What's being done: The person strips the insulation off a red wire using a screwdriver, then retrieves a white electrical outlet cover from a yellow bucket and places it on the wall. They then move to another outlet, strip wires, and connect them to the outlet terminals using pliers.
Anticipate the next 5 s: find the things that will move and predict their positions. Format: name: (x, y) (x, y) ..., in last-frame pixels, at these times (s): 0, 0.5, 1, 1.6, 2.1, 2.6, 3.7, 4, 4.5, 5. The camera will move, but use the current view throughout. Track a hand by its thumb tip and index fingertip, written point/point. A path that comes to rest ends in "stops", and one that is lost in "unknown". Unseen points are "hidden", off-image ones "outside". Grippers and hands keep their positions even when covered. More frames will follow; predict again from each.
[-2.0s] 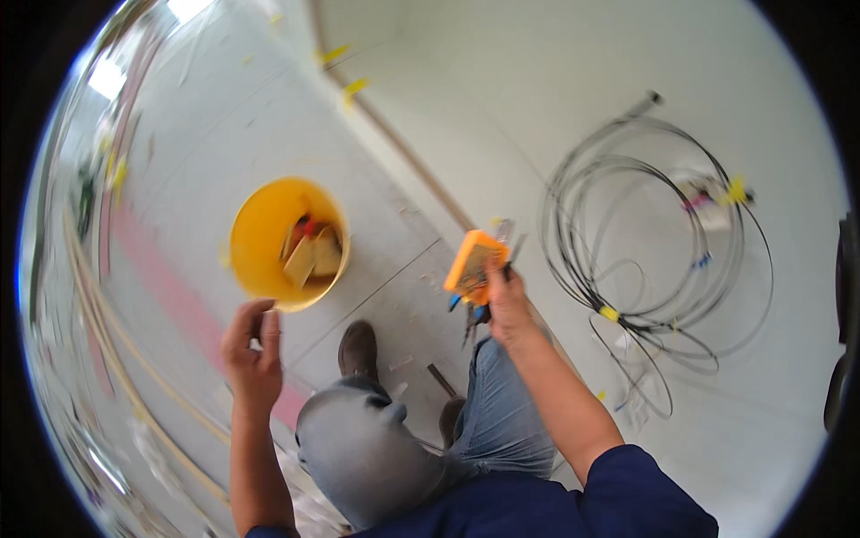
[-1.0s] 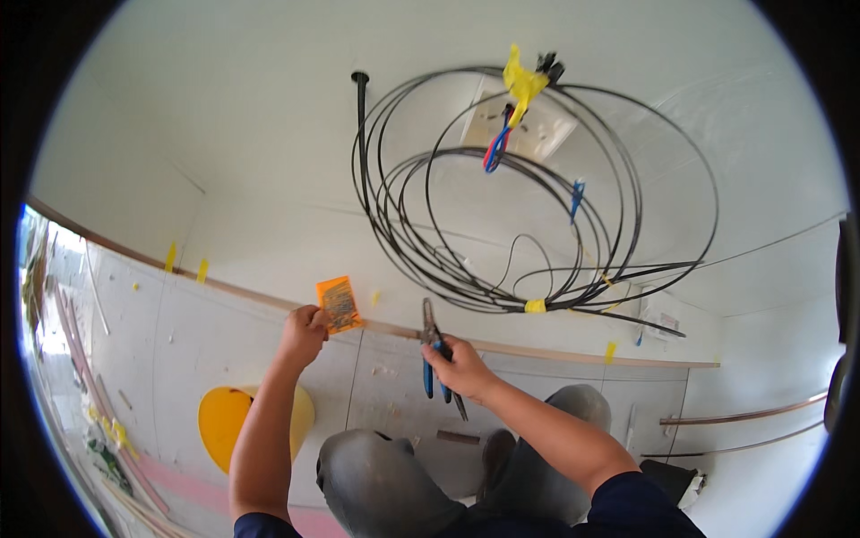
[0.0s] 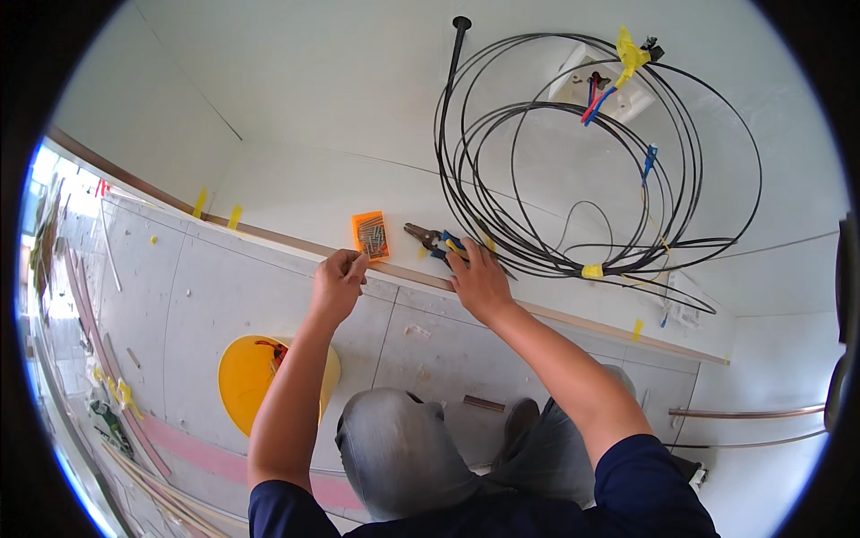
bunch of pliers and screwdriver: (443, 246) (452, 250) (489, 264) stops
coil of black cable: (578, 161) (578, 161) (578, 161) (578, 161) (573, 167) (578, 165) (681, 281) (626, 291) (592, 293) (610, 305)
blue wire with taped end: (598, 104) (598, 104) (598, 104) (606, 105) (611, 115) (605, 116) stops
left hand: (365, 254)/(365, 262) (430, 274)/(416, 281) (439, 278)/(424, 282) (580, 124)/(565, 117) (586, 135)/(580, 124) (591, 135)/(587, 123) (667, 208)/(647, 164) (642, 169)/(608, 132) (602, 136)/(563, 108) (560, 115)/(556, 102)
right hand: (452, 278)/(452, 254) (467, 292)/(476, 277) (531, 249)/(549, 236) (663, 170)/(686, 159) (640, 155)/(650, 125) (650, 141)/(660, 119) (721, 335)/(725, 335) (660, 333)/(664, 336) (643, 334)/(659, 336) (655, 188)/(649, 172)

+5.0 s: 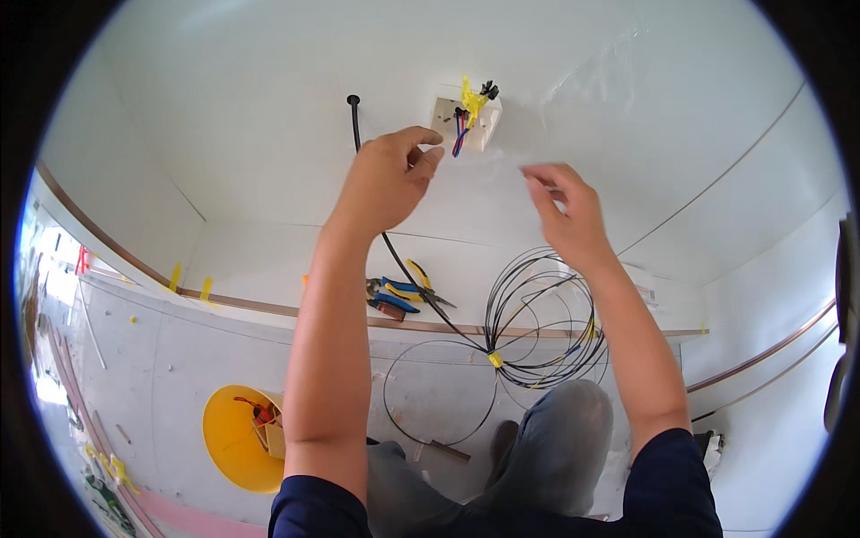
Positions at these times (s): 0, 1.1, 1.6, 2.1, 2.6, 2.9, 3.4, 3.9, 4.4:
piece of yellow tape: (472, 100) (436, 154) (453, 147) (519, 154) (532, 143) (498, 148) (494, 178) (518, 173) (494, 176)
blue wire with taped end: (458, 139) (459, 136) (477, 131) (486, 133) (478, 131) (464, 128) (462, 120) (460, 132) (461, 135)
left hand: (437, 151)/(437, 143) (438, 159)/(445, 165) (426, 158)/(432, 163) (486, 168)/(484, 170) (498, 163)/(493, 165) (477, 163)/(474, 158) (483, 182)/(482, 176) (474, 165)/(476, 168) (485, 174)/(487, 171)
right hand: (538, 185)/(532, 174) (442, 170)/(448, 156) (447, 161)/(460, 159) (503, 166)/(509, 160) (527, 157)/(524, 150) (510, 155)/(502, 150) (514, 168)/(511, 168) (528, 176)/(518, 167) (510, 164)/(496, 164)

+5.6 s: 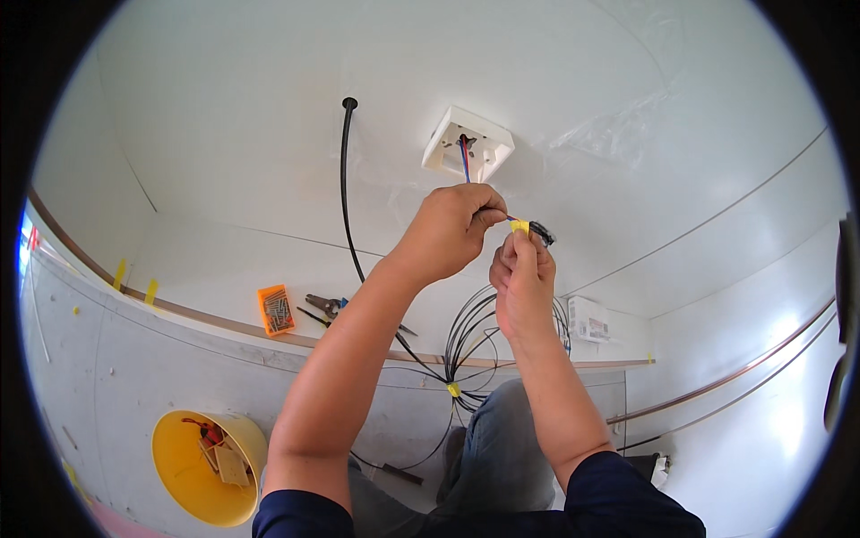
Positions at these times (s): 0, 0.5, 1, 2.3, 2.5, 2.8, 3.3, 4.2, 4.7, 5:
piece of yellow tape: (519, 227) (505, 253) (453, 299) stops
blue wire with taped end: (466, 169) (506, 182) (465, 178) (448, 184) (450, 181) (449, 185) (449, 185) (455, 183) (453, 175) (459, 179)
red wire with taped end: (469, 164) (513, 178) (472, 176) (452, 170) (444, 168) (427, 171) (471, 200) (470, 180) (460, 195) (456, 181)
left hand: (494, 207)/(494, 210) (492, 189)/(491, 190) (457, 183)/(459, 180) (436, 185)/(435, 179) (429, 169)/(430, 164) (422, 197)/(419, 185) (461, 202)/(454, 197) (441, 179)/(442, 181) (442, 183)/(434, 185) (448, 190)/(441, 192)
right hand: (512, 233)/(509, 256) (500, 286)/(508, 250) (472, 186)/(470, 176) (495, 203)/(493, 196) (466, 216)/(463, 210) (451, 213)/(446, 210) (471, 213)/(473, 214) (474, 196)/(470, 193) (470, 188)/(444, 198) (446, 190)/(432, 206)

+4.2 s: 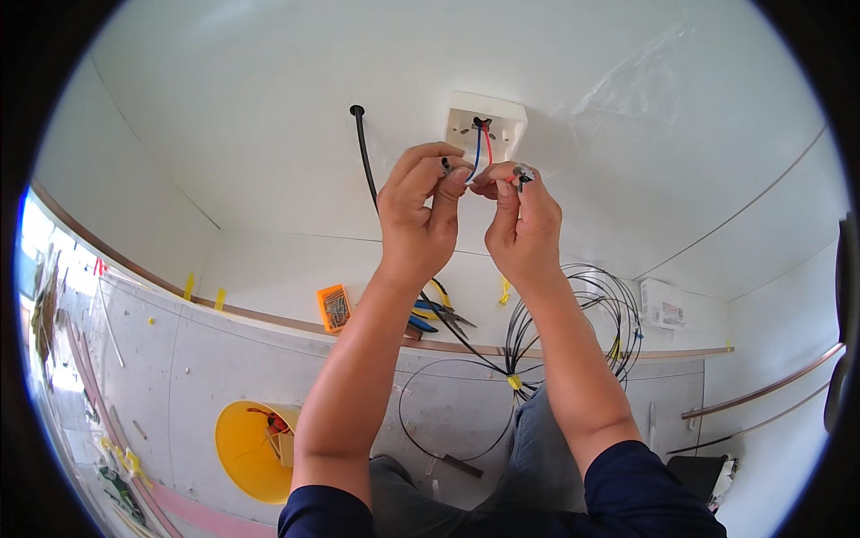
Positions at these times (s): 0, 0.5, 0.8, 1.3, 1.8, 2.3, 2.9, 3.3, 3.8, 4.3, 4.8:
blue wire with taped end: (473, 169) (470, 162) (475, 166) (460, 152) (444, 160) (446, 153) (452, 167) (447, 166) (442, 170) (443, 172) (452, 181)
red wire with taped end: (489, 164) (490, 181) (481, 167) (486, 175) (481, 178) (469, 189) (467, 177) (478, 181) (466, 181) (484, 186) (486, 172)
left hand: (457, 168)/(461, 170) (460, 172)/(455, 175) (464, 179)/(461, 182) (445, 124)/(451, 132) (431, 138)/(429, 151) (458, 167)/(453, 166) (445, 170)/(446, 164) (430, 160)/(431, 154) (429, 165)/(427, 170) (421, 175)/(424, 175) (430, 190)/(435, 187)
right hand: (498, 181)/(492, 178) (500, 172)/(474, 187) (472, 178)/(459, 197) (475, 157)/(455, 177) (468, 168)/(453, 179) (464, 159)/(455, 176) (471, 148)/(455, 157) (469, 155)/(455, 156) (473, 148)/(463, 145) (479, 147)/(459, 146) (482, 133)/(464, 130)

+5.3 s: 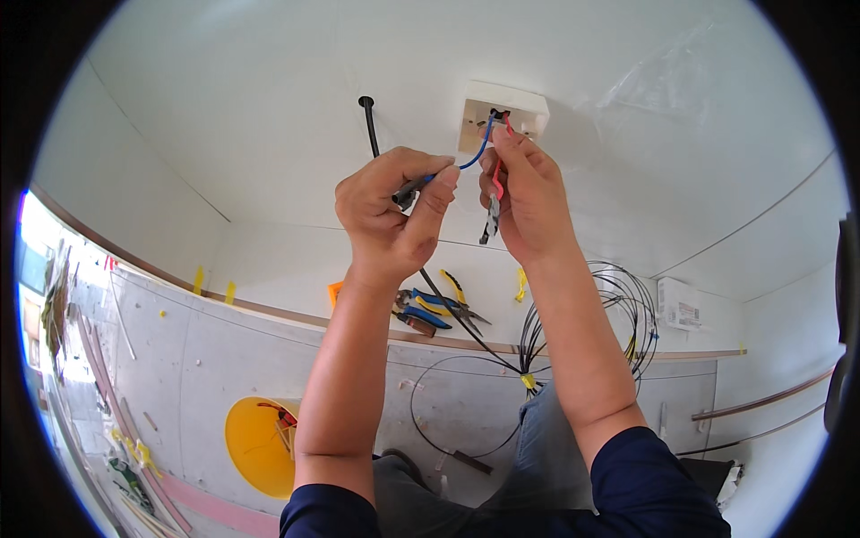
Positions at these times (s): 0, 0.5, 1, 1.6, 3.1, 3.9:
blue wire with taped end: (464, 165) (455, 164) (461, 167) (460, 164) (480, 162) (491, 185)
red wire with taped end: (499, 175) (500, 185) (511, 178) (502, 173) (511, 190) (495, 198)
left hand: (448, 171)/(445, 169) (437, 165)/(434, 167) (449, 172)/(442, 168) (446, 180)/(446, 169) (417, 156)/(424, 161) (492, 176)/(499, 199)
right hand: (500, 128)/(479, 142) (499, 138)/(479, 139) (504, 122)/(492, 150) (493, 120)/(468, 116) (497, 162)/(471, 165) (501, 128)/(483, 125)

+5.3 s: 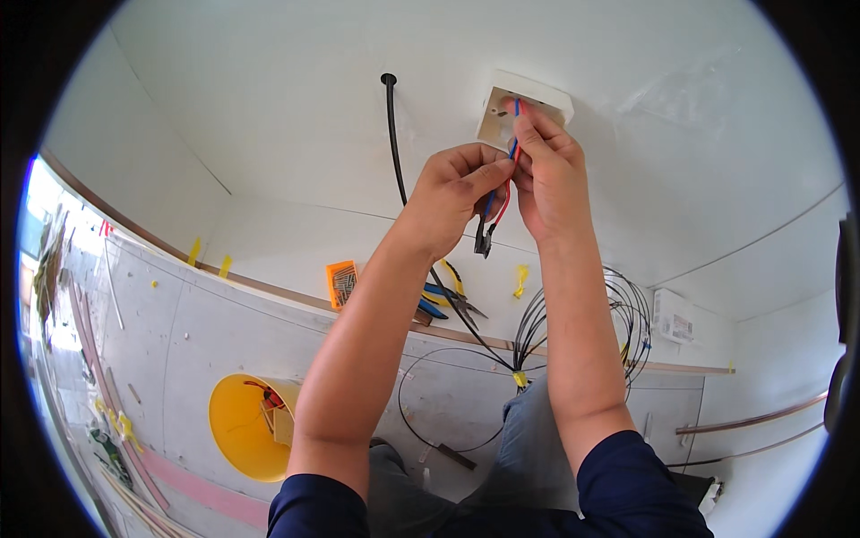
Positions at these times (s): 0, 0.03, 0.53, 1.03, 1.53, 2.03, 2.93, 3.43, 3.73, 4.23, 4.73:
red wire with taped end: (511, 182) (511, 181) (522, 169) (527, 169) (522, 169) (524, 168) (531, 160) (524, 146) (522, 146) (517, 148) (518, 161)
left hand: (507, 161)/(510, 174) (507, 161)/(510, 174) (504, 158)/(510, 169) (506, 158)/(512, 171) (510, 161)/(513, 174) (498, 156)/(504, 171) (506, 154)/(513, 167) (516, 161)/(523, 188) (509, 163)/(516, 189) (506, 166)/(510, 193) (515, 166)/(516, 196)
right hand: (523, 112)/(505, 103) (523, 113)/(506, 103) (538, 129)/(517, 115) (550, 129)/(529, 112) (540, 118)/(525, 107) (520, 143)/(502, 134) (540, 136)/(528, 134) (539, 129)/(523, 133) (535, 120)/(513, 128) (529, 126)/(509, 113) (523, 118)/(506, 134)

